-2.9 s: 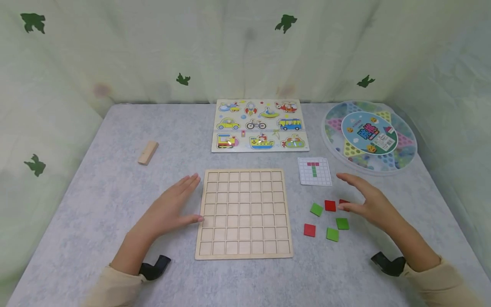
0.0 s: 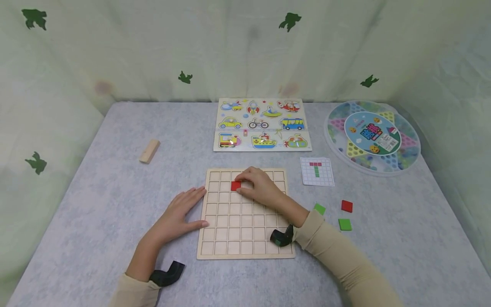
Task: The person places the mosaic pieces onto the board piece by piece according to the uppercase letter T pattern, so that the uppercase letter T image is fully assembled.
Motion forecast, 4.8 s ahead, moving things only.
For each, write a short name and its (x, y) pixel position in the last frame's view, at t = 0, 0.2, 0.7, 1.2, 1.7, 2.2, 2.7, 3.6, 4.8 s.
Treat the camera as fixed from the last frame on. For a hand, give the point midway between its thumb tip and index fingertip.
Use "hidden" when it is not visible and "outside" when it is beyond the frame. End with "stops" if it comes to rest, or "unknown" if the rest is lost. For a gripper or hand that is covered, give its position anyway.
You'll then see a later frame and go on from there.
red square mosaic tile: (347, 206) (347, 206) (347, 206) (347, 206) (347, 206) (347, 206) (347, 205) (314, 172) (248, 185)
right hand: (228, 186) (229, 186) (262, 177) (313, 187) (330, 192) (335, 197) (336, 204) (304, 173) (239, 185)

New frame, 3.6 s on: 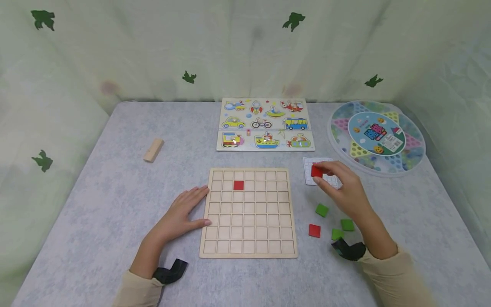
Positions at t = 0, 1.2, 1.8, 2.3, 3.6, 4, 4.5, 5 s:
red square mosaic tile: (317, 171) (251, 184) stops
red square mosaic tile: (315, 230) (315, 230) (315, 230) (315, 230) (315, 230) (314, 228) (293, 194) (263, 174)
right hand: (307, 173) (242, 185) (242, 184) (282, 185) (305, 228) (306, 229) (286, 197) (256, 176)

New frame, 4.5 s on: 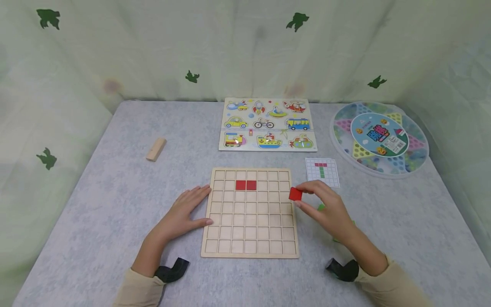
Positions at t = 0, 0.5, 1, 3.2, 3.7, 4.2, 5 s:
red square mosaic tile: (295, 194) (265, 174) (264, 185) stops
green square mosaic tile: (321, 207) (321, 207) (321, 207) (323, 210) (317, 204) (268, 183) (252, 196)
right hand: (288, 197) (258, 176) (255, 184) (315, 211) (309, 205) (262, 186) (245, 197)

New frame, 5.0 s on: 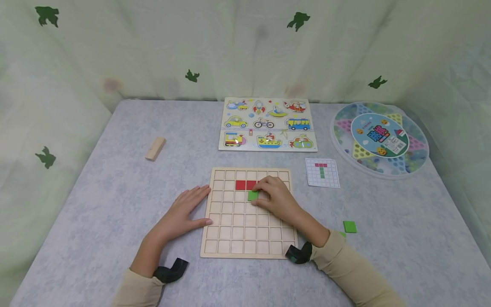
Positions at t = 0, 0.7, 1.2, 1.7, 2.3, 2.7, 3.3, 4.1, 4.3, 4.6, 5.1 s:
green square mosaic tile: (350, 227) (350, 227) (350, 227) (350, 227) (349, 226) (352, 220) (303, 198) (256, 206) (253, 207) stops
right hand: (245, 197) (245, 196) (301, 199) (345, 217) (342, 225) (343, 219) (297, 200) (248, 206) (246, 208) stops

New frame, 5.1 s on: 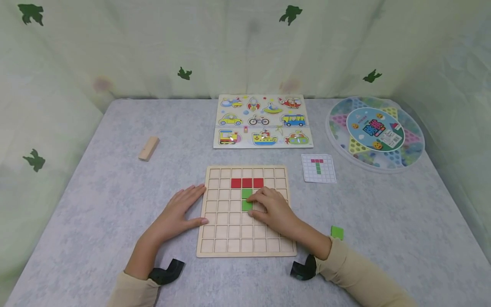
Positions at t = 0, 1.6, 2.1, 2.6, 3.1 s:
green square mosaic tile: (337, 233) (337, 233) (338, 229) (301, 208) (253, 218)
right hand: (240, 207) (326, 229) (329, 230) (294, 212) (247, 217)

